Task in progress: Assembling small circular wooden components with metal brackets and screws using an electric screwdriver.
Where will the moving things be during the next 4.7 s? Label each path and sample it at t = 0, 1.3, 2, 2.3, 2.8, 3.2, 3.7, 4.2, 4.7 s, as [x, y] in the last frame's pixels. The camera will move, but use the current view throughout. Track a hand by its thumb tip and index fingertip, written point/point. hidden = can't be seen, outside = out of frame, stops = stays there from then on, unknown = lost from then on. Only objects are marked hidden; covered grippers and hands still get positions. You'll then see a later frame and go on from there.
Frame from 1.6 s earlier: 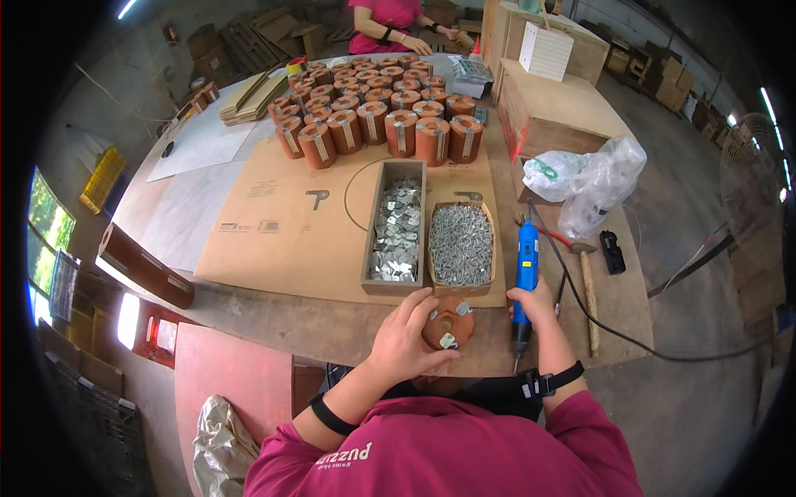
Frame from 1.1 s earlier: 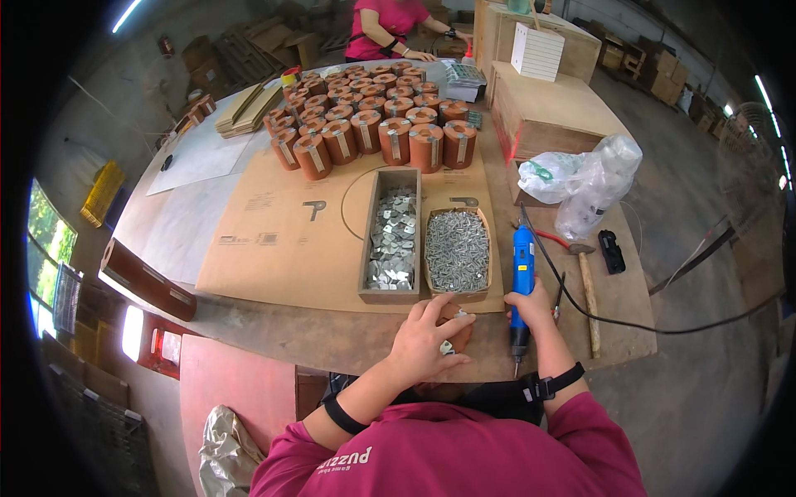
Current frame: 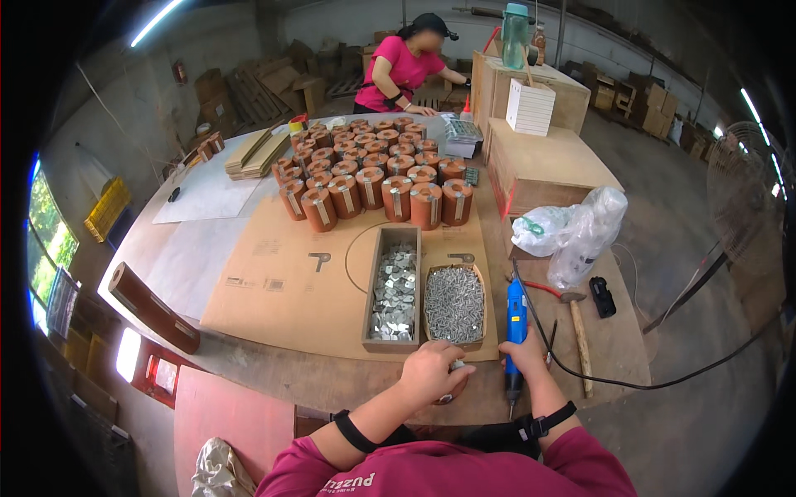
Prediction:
blue electric screwdriver: [515, 333] [520, 334] [528, 334] [527, 331] [529, 332] [522, 330] [519, 325] [526, 319] [530, 321]
brown wooden cylinder with metal brackets: [449, 380] [444, 376] [389, 359] [330, 219] [372, 202] [371, 191] stops
left hand: [471, 368]/[462, 355] [423, 368]/[417, 359] [401, 388]/[380, 343] [340, 237]/[319, 227] [387, 218]/[363, 210] [383, 207]/[360, 199] [254, 170]/[232, 153] [111, 277]/[89, 290] [177, 308]/[141, 320]
right hand: [502, 345]/[518, 330] [507, 346]/[525, 324] [515, 350]/[530, 328] [514, 349]/[530, 330] [515, 358]/[529, 339] [510, 354]/[526, 335] [509, 345]/[521, 328] [512, 336]/[526, 323] [515, 335]/[527, 323]

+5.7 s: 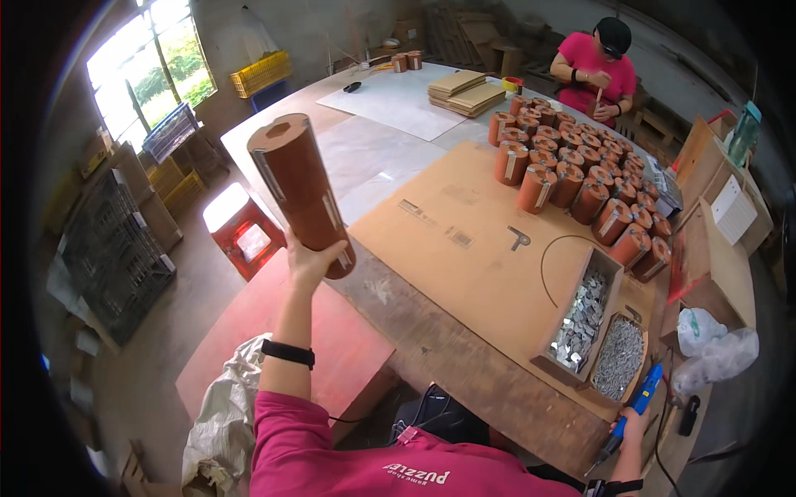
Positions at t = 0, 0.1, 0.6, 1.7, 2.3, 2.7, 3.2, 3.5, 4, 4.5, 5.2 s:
brown wooden cylinder with metal strips: [287, 159] [310, 174] [421, 245] [441, 253] [572, 416] [560, 410] [558, 415] [564, 420] stops
stack of brown wooden cylinders: [322, 234] [348, 255] [441, 324] [446, 317] stops
left hand: [344, 243]/[304, 219] [369, 267]/[327, 234] [458, 339]/[420, 298] [458, 273]/[407, 185] [566, 461]/[591, 382] [567, 440]/[564, 387] [555, 445]/[561, 396] [559, 447]/[565, 400] [565, 393]/[562, 354] [591, 293]/[592, 289] [555, 317]/[555, 311]

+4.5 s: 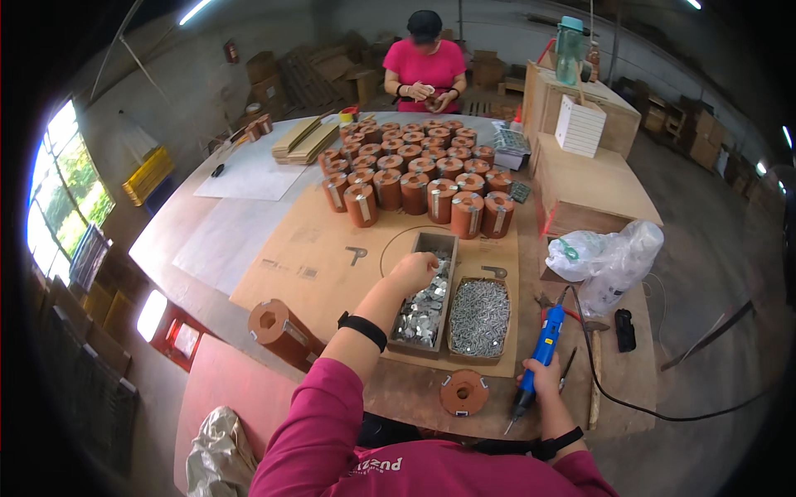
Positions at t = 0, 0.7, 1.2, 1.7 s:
left hand: [432, 271]/[435, 267] [411, 305]/[413, 299] [412, 291]/[410, 291] [413, 301]/[410, 299]

